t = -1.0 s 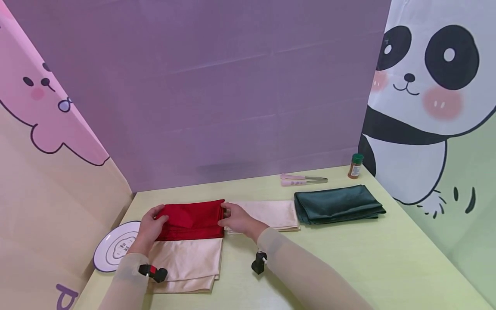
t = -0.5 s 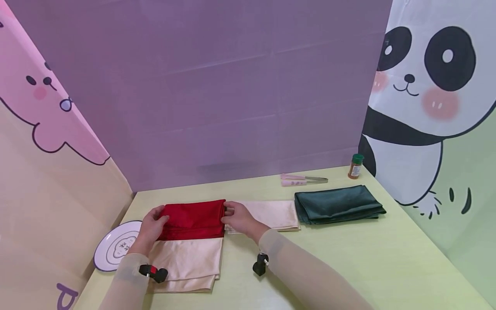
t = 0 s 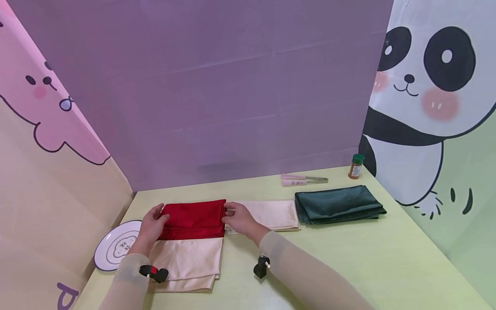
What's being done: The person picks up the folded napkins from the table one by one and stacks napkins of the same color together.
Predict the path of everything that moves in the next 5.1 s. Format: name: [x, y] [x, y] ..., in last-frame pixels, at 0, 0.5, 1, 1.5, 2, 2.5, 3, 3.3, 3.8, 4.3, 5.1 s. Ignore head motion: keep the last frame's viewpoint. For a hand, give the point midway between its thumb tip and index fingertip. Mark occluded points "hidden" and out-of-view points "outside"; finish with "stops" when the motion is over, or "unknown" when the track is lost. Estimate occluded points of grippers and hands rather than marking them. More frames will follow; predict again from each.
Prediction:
cream satin folded napkin: [184, 264] [184, 264] [184, 264] [184, 264] [184, 264] [184, 264] [182, 265] [183, 266] [185, 267] [190, 269] [200, 266]
left hand: [179, 207] [177, 209] [172, 213] [170, 221] [168, 228] [167, 234] [168, 237] [170, 240] [172, 241] [176, 246] [179, 252]
right hand: [233, 209] [234, 211] [232, 214] [227, 223] [227, 229] [228, 235] [228, 241] [230, 243] [234, 247] [241, 242] [245, 234]

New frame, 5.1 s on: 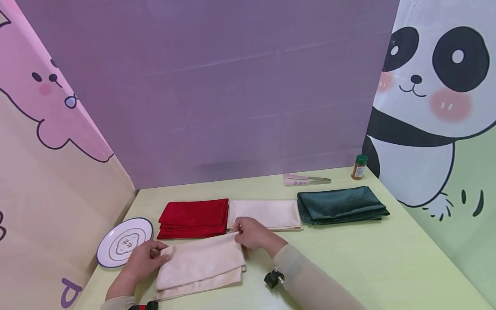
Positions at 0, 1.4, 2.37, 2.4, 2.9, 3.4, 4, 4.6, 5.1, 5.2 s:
cream satin folded napkin: [202, 264] [204, 262] [205, 253] [205, 253] [205, 249] [208, 245] [210, 242] [215, 235] [225, 226] [226, 225]
left hand: [181, 250] [183, 249] [183, 240] [183, 240] [184, 235] [187, 232] [189, 230] [193, 224] [201, 214] [202, 212]
right hand: [247, 233] [247, 234] [245, 224] [245, 224] [246, 220] [248, 215] [250, 212] [256, 207] [266, 200] [268, 199]

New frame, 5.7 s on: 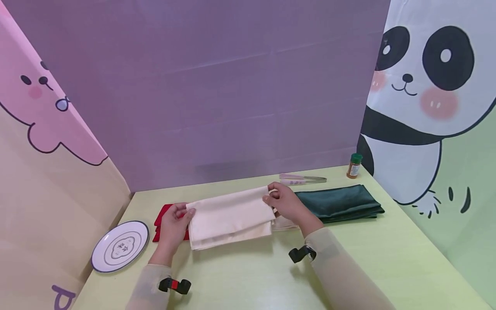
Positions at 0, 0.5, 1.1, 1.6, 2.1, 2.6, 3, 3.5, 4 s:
cream satin folded napkin: [231, 218] [241, 211] [250, 209] [256, 209] [259, 211] stops
left hand: [205, 206] [214, 200] [223, 197] [230, 196] [234, 200] [237, 204] stops
right hand: [273, 193] [282, 188] [291, 187] [296, 189] [297, 191] [299, 193] [298, 195] [298, 197] [298, 201]

